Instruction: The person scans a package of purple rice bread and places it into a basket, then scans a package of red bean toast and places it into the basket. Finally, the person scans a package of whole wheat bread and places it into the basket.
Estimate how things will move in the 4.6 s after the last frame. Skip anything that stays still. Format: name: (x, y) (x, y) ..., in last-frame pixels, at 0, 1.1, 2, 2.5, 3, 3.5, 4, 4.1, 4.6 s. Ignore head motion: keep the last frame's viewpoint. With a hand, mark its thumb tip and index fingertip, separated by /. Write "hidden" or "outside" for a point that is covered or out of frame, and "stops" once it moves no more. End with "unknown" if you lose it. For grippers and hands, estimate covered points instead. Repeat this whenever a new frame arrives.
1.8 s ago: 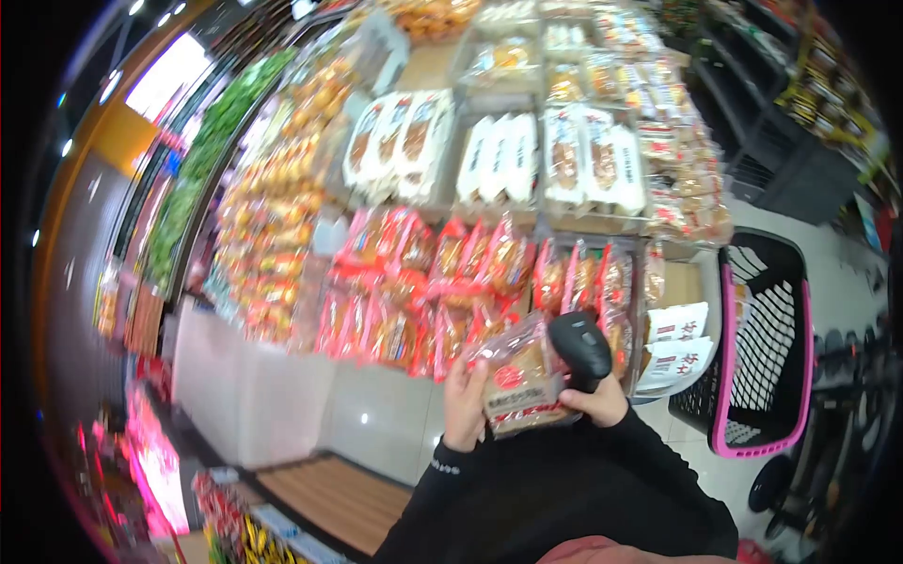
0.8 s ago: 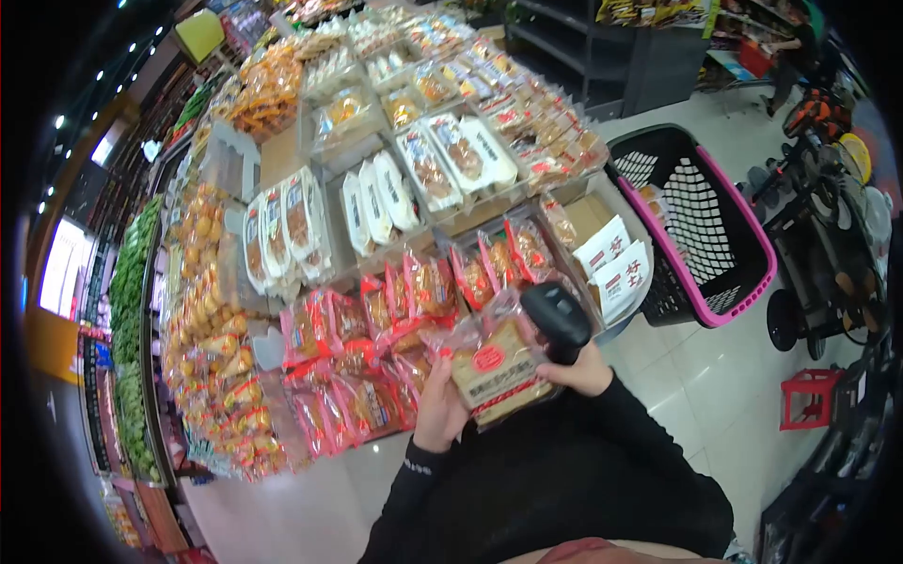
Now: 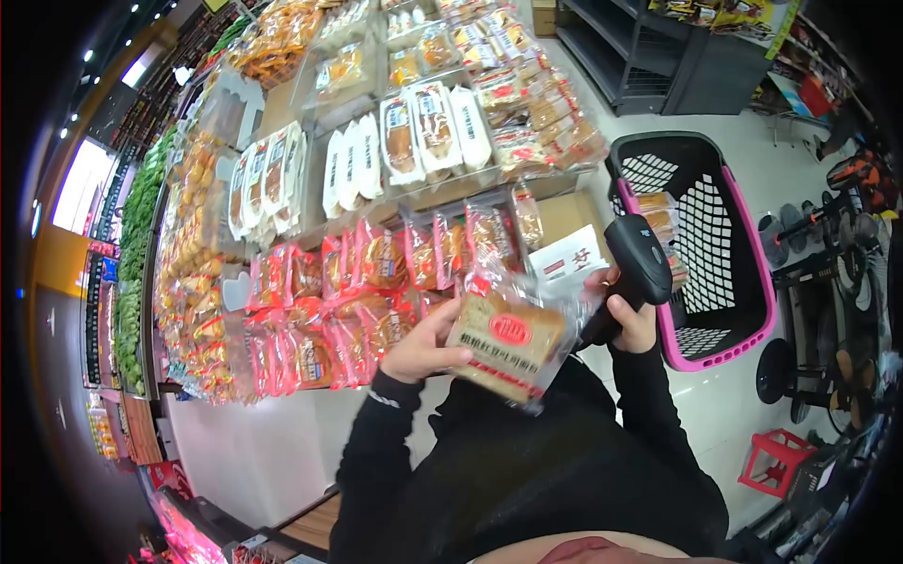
black handheld barcode scanner: (636, 264) (664, 244) (641, 244) (645, 233) (667, 260) (674, 276) (678, 285) (678, 286) (694, 302)
clear packet of red bean toast: (505, 338) (595, 250) (571, 259) (566, 206) (537, 149) (533, 151) (535, 149) (534, 148) (526, 142)
left hand: (473, 355)/(482, 294) (472, 228)/(545, 226) (544, 230)/(557, 223) (541, 225)/(549, 208) (530, 160)/(535, 156) (513, 164)/(517, 164) (522, 170)/(523, 166) (519, 167)/(520, 163) (528, 169)/(534, 172)
right hand: (612, 302)/(609, 269) (630, 254)/(637, 235) (609, 278)/(621, 254) (618, 261)/(627, 238) (642, 286)/(641, 263) (646, 304)/(648, 282) (648, 314)/(650, 293) (649, 315)/(650, 295) (661, 328)/(665, 308)

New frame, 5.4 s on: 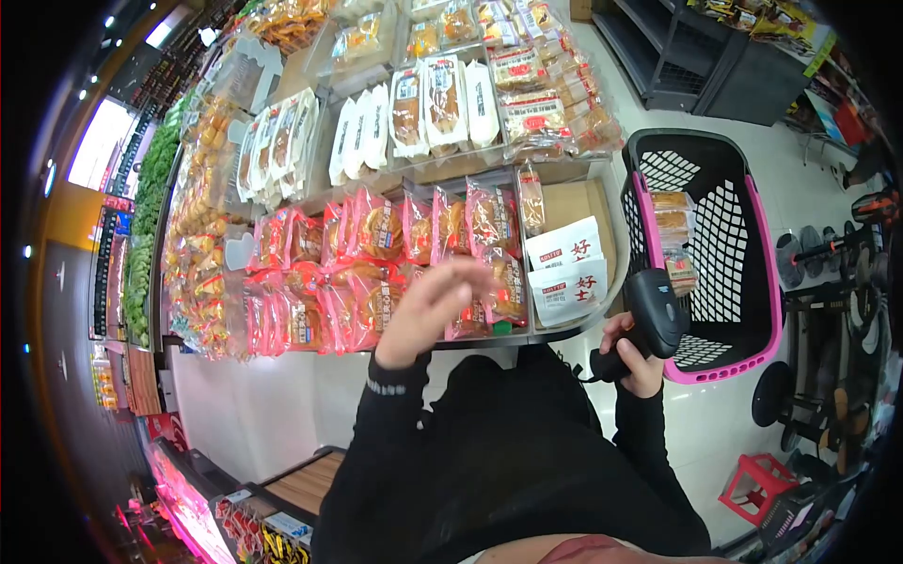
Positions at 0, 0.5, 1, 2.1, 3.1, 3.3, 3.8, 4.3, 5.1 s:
black handheld barcode scanner: (655, 313) (532, 397) (526, 482) (763, 407) (736, 374) (738, 375) (759, 385) (775, 432) (656, 464)
clear packet of red bean toast: (680, 271) (680, 271) (680, 271) (680, 271) (680, 271) (679, 272) (719, 262) (805, 357) (628, 500)
left hand: (473, 291)/(489, 271) (461, 465)/(461, 429) (490, 514)/(489, 486) (717, 303)/(714, 298) (660, 257)/(658, 261) (658, 258)/(657, 259) (705, 244)/(702, 245) (781, 290)/(782, 292) (650, 402)/(649, 408)
right hand: (621, 345)/(626, 322) (511, 438)/(504, 410) (525, 509)/(521, 481) (746, 423)/(750, 411) (725, 377)/(727, 372) (725, 376)/(728, 375) (747, 396)/(751, 385) (756, 454)/(766, 433) (643, 496)/(646, 469)

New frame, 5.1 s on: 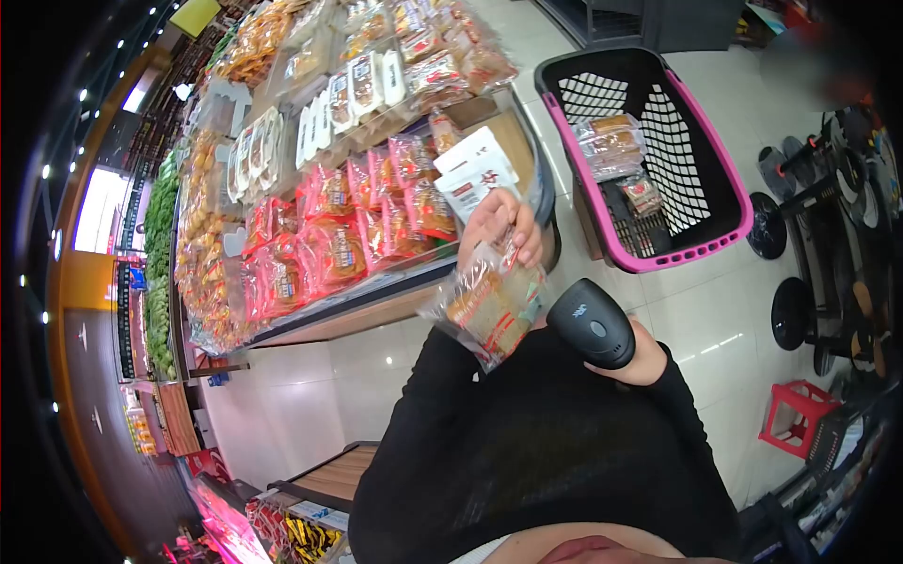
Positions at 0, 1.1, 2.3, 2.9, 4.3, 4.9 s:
black handheld barcode scanner: (591, 324) (565, 152) (593, 107) (548, 98) (558, 112) (573, 127)
clear packet of red bean toast: (488, 303) (468, 152) (532, 112) (487, 144) (465, 108) (477, 83)
left hand: (498, 208)/(507, 220) (409, 141)/(415, 142) (510, 113)/(502, 110) (489, 131)/(503, 126) (432, 121)/(443, 115) (466, 77)/(461, 61)
right hand: (590, 369)/(580, 332) (530, 192)/(531, 159) (573, 125)/(574, 120) (533, 124)/(537, 105) (531, 130)/(540, 114) (548, 149)/(548, 138)

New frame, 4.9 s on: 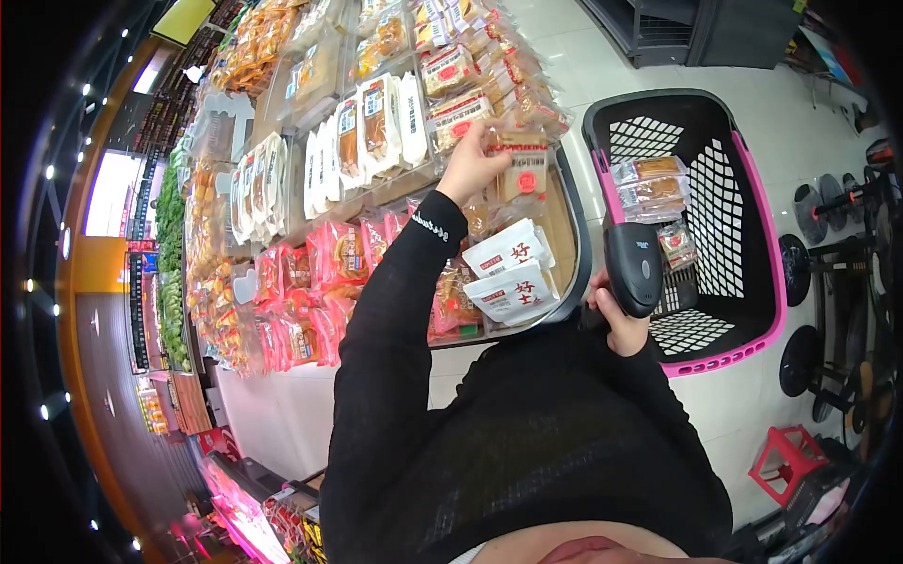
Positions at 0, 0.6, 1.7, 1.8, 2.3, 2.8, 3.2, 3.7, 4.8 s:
black handheld barcode scanner: (634, 268) (632, 269) (642, 274) (638, 275) (665, 284) (639, 288) (557, 367) (518, 424) (659, 381)
clear packet of red bean toast: (521, 169) (492, 206) (509, 212) (507, 218) (501, 209) (494, 200) stops
left hand: (506, 151)/(501, 123) (498, 181)/(475, 171) (513, 202)/(511, 192) (512, 211)/(509, 204) (521, 214)/(510, 210) (447, 218)/(454, 196) (468, 374)/(461, 373) (489, 420)/(487, 399) (475, 171)/(463, 182)
right hand: (598, 293)/(600, 275) (597, 297)/(599, 274) (609, 300)/(612, 285) (606, 301)/(608, 281) (631, 306)/(637, 292) (609, 317)/(610, 298) (531, 394)/(532, 379) (509, 452)/(510, 425) (638, 404)/(651, 376)

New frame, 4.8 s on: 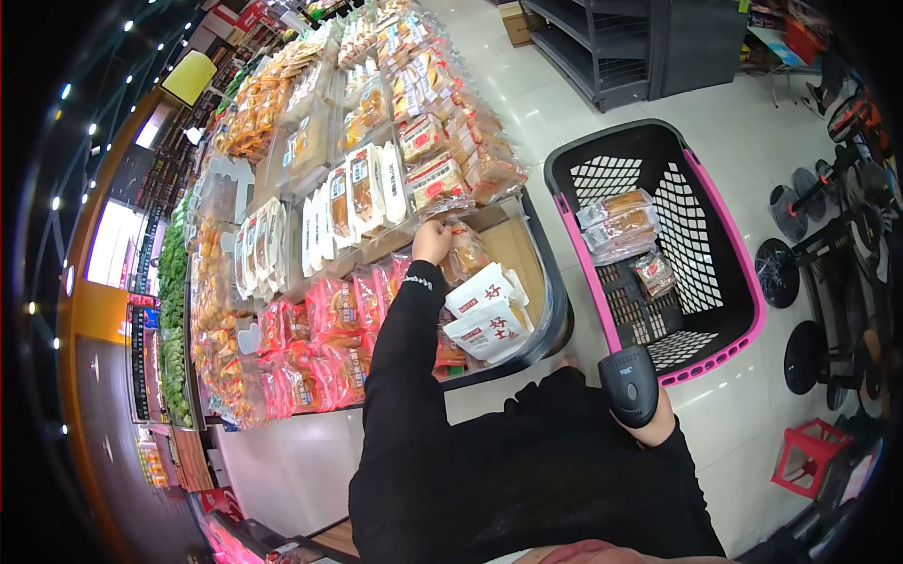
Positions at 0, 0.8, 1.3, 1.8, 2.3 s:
black handheld barcode scanner: (629, 385) (636, 380) (638, 388) (644, 382) (660, 396)
left hand: (449, 225)/(440, 236) (464, 258)/(460, 269) (466, 260)/(462, 272) (461, 264)/(452, 273) (444, 265)/(441, 268)
right hand: (613, 410)/(620, 381) (618, 406)/(628, 378) (623, 410)/(629, 385) (631, 401)/(634, 376) (649, 421)/(656, 385)

